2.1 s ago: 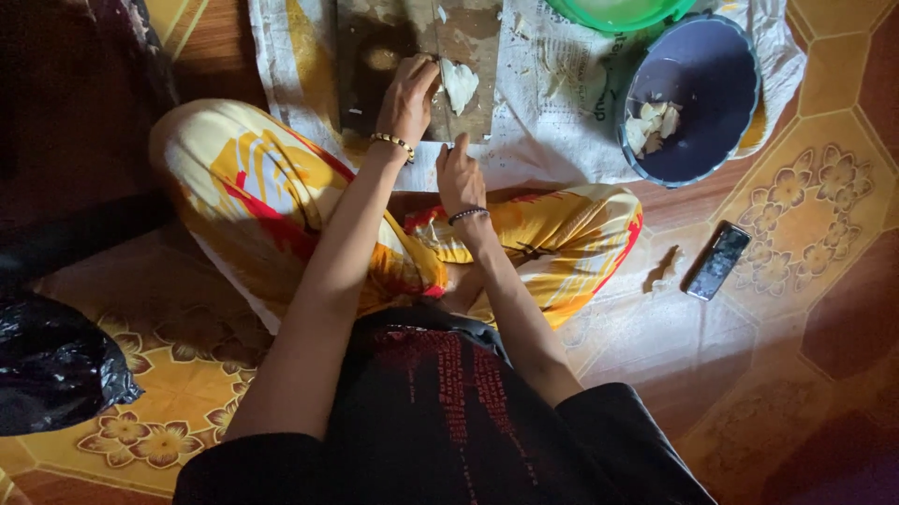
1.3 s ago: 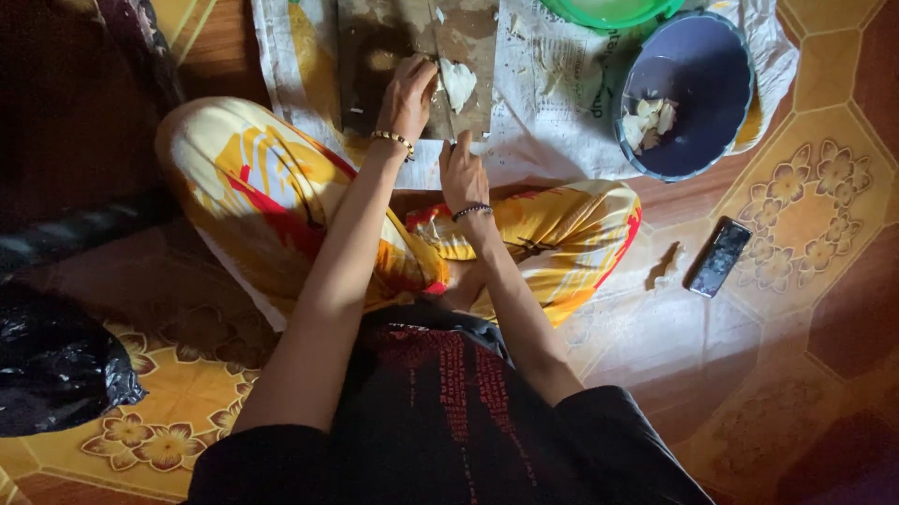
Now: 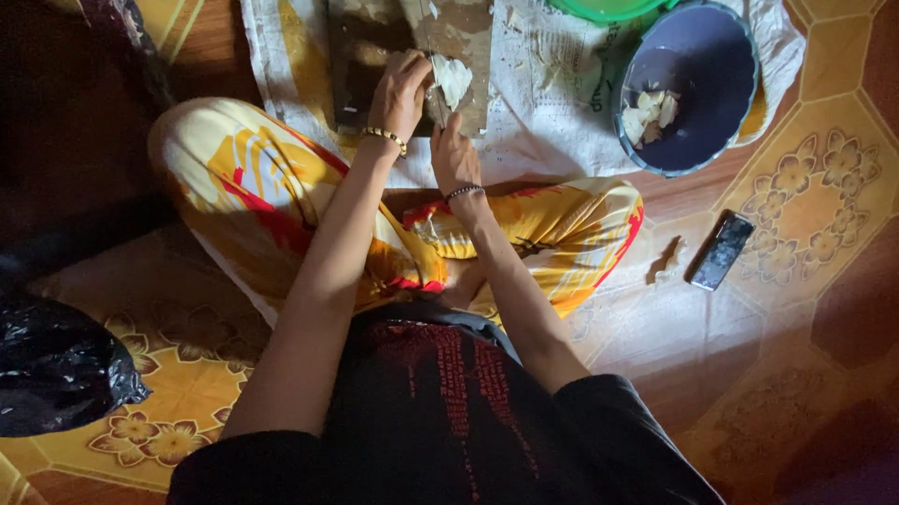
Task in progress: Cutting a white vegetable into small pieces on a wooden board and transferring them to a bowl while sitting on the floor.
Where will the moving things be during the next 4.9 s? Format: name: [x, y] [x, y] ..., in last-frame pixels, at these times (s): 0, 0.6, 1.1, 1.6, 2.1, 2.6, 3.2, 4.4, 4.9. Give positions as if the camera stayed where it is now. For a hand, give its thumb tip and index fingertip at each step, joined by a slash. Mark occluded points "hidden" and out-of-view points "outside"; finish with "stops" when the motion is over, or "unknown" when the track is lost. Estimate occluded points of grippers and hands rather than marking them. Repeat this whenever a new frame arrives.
large knife with red and black handle: [440, 101] [447, 98] [442, 107] [444, 94] [444, 106] [442, 90] [438, 104] [498, 97] [484, 88]
pile of white vegetable slices: [452, 79] [452, 79] [452, 79] [452, 79] [452, 79] [452, 79] [452, 79] [473, 78] [477, 77]
left hand: [420, 80]/[429, 73] [424, 80]/[432, 68] [423, 79]/[429, 71] [418, 85]/[429, 69] [425, 79]/[432, 66] [419, 84]/[426, 73] [418, 83]/[429, 68] [439, 89]/[467, 36] [452, 69]/[469, 48]
right hand: [438, 129]/[455, 124] [444, 127]/[466, 120] [441, 139]/[457, 134] [441, 119]/[456, 119] [442, 138]/[459, 129] [441, 118]/[459, 112] [438, 136]/[457, 125] [496, 121]/[492, 135] [481, 124]/[477, 129]

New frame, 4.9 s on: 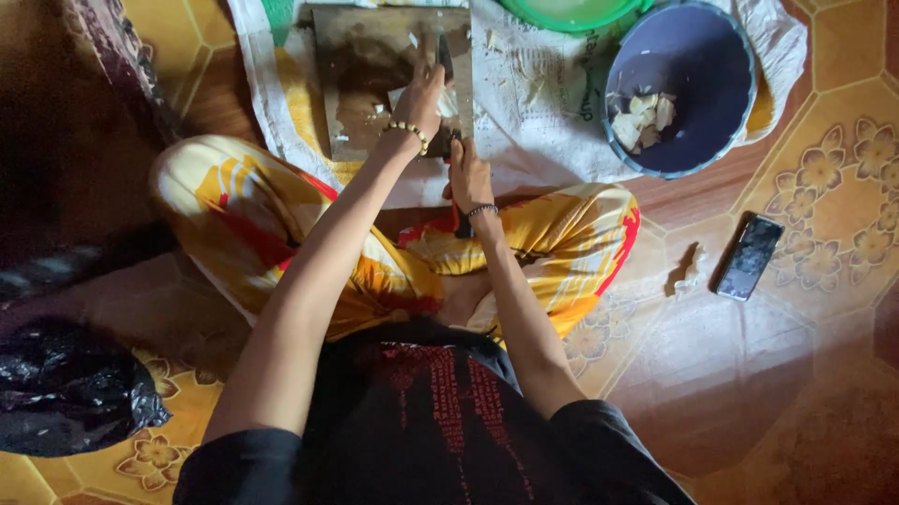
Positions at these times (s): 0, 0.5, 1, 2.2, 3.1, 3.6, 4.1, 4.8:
large knife with red and black handle: [455, 112] [554, 42] [558, 136] [424, 126] [423, 128] [416, 121] [466, 130] [456, 134]
white vegetable chunk: [398, 98] [398, 98] [398, 98] [392, 101] [393, 102] [391, 101] [399, 98] [441, 100]
pile of white vegetable slices: [447, 102] outside outside hidden hidden hidden hidden hidden
left hand: [429, 98]/[442, 77] outside outside [393, 96]/[398, 90] [390, 104]/[396, 102] [390, 105]/[396, 101] [396, 101]/[395, 79] [439, 100]/[434, 76]
right hand: [454, 146]/[454, 151] [549, 80]/[541, 95] [547, 169]/[542, 170] [428, 167]/[442, 143] [429, 161]/[439, 154] [418, 159]/[426, 150] [471, 160]/[462, 169] [464, 161]/[455, 166]

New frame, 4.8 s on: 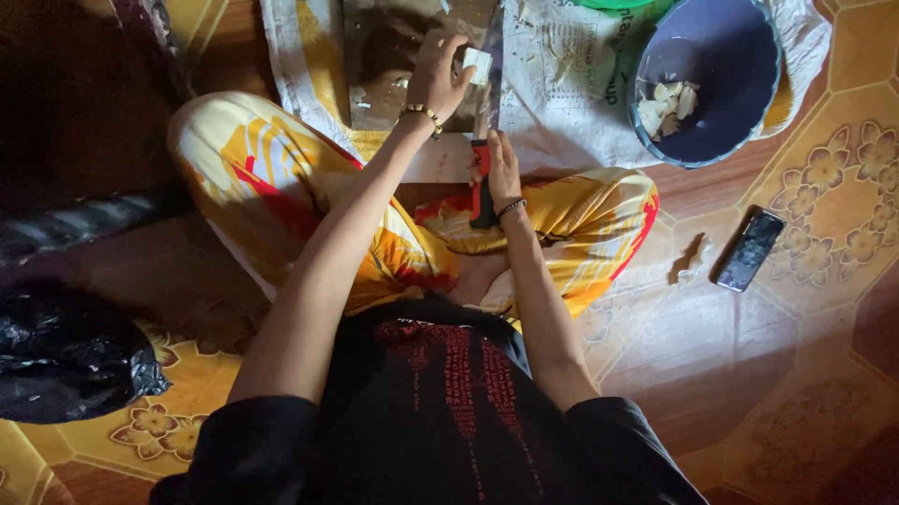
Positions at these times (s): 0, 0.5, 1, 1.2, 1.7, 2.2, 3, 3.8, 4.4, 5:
large knife with red and black handle: [487, 104] [521, 91] [495, 87] [500, 92] [520, 99] [526, 97] [481, 81] [446, 78] stops
white vegetable chunk: [476, 66] [473, 57] [502, 74] [507, 79] [511, 93] [490, 100] [433, 54] stops
left hand: [470, 66]/[467, 40] [474, 70]/[475, 40] [505, 87]/[513, 57] [478, 109]/[519, 67] [492, 126]/[526, 79] [492, 122]/[506, 79] [423, 68]/[431, 34] [426, 55]/[433, 42] [421, 55]/[431, 40] [418, 59]/[428, 53]
right hand: [494, 133]/[483, 138] [521, 128]/[506, 123] [514, 138]/[508, 85] [512, 145]/[508, 99] [520, 155]/[504, 115] [524, 143]/[490, 137] [478, 134]/[496, 95] [468, 141]/[454, 97] [455, 140]/[450, 102] [455, 135]/[446, 88]

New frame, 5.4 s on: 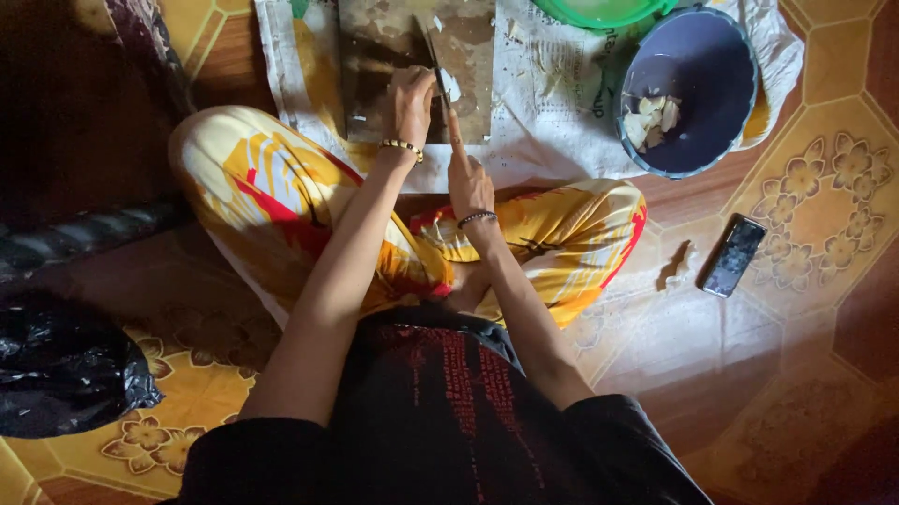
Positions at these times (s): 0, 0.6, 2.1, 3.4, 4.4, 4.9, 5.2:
right hand: [457, 157]/[456, 115] [452, 166]/[450, 123] [451, 146]/[464, 143] [450, 147]/[466, 140] [449, 150]/[464, 141] [443, 138]/[457, 131] [455, 142]/[469, 136]

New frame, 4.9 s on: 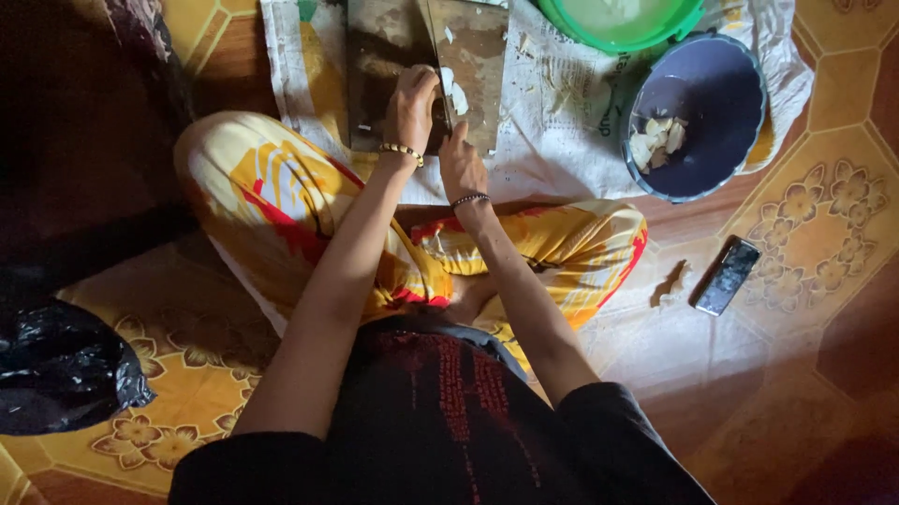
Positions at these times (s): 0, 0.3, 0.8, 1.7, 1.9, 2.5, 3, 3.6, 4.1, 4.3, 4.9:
right hand: [446, 138]/[460, 131] [458, 142]/[472, 137] [445, 153]/[461, 144] [447, 160]/[463, 149] [444, 152]/[457, 144] [447, 146]/[461, 133] [456, 154]/[469, 150] [445, 137]/[460, 126] [452, 157]/[474, 142] [448, 153]/[463, 142] [454, 151]/[471, 141]

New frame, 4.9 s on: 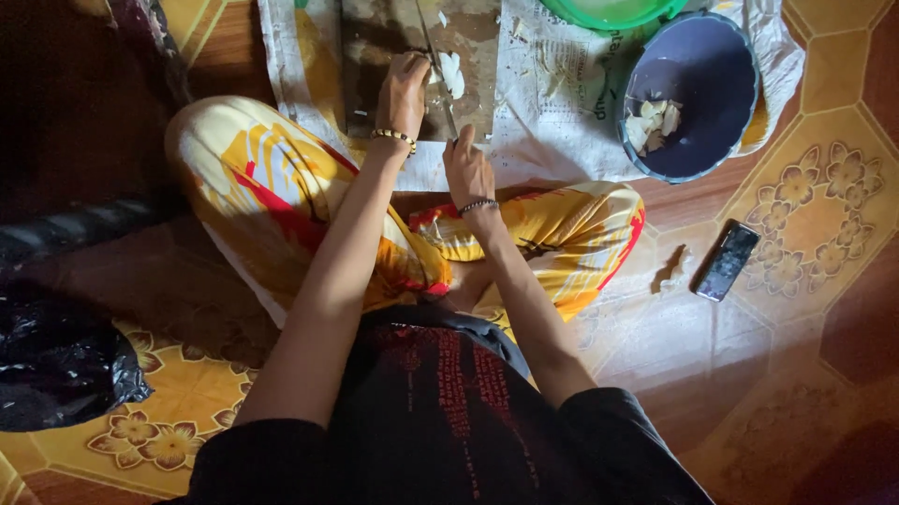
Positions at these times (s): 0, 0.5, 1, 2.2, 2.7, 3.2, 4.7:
large knife with red and black handle: [448, 107] [439, 101] [445, 103] [442, 97] [485, 122] [453, 115] [446, 117]
left hand: [419, 81]/[430, 60] [420, 76]/[428, 65] [419, 78]/[428, 65] [416, 81]/[428, 59] [443, 72]/[415, 46] [422, 77]/[431, 73] [421, 85]/[426, 84]
right hand: [451, 142]/[467, 132] [443, 136]/[454, 130] [450, 142]/[466, 131] [452, 141]/[462, 138] [485, 159]/[479, 158] [463, 156]/[471, 146] [455, 161]/[463, 146]

